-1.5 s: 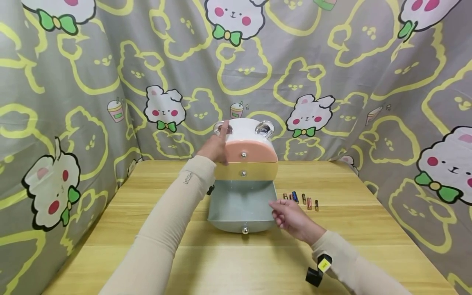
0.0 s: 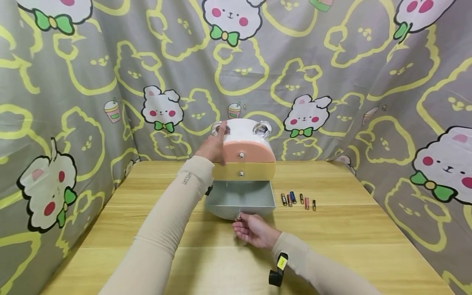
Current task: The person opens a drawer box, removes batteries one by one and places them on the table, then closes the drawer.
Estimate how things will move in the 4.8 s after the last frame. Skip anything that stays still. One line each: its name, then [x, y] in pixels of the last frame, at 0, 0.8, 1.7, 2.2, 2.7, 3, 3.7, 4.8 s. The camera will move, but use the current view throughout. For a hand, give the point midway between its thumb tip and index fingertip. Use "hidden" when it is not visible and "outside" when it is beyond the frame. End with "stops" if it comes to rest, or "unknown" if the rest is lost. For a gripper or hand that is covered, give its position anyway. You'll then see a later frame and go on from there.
gray-green plastic drawer: [240, 202] [241, 193] [241, 191] [241, 191] [241, 190] [241, 189] [241, 187] [242, 184]
left hand: [224, 142] [224, 142] [229, 150] [237, 145] [235, 144] [234, 144] [231, 141] [235, 143]
right hand: [236, 218] [238, 199] [239, 197] [239, 197] [240, 196] [239, 195] [240, 193] [241, 189]

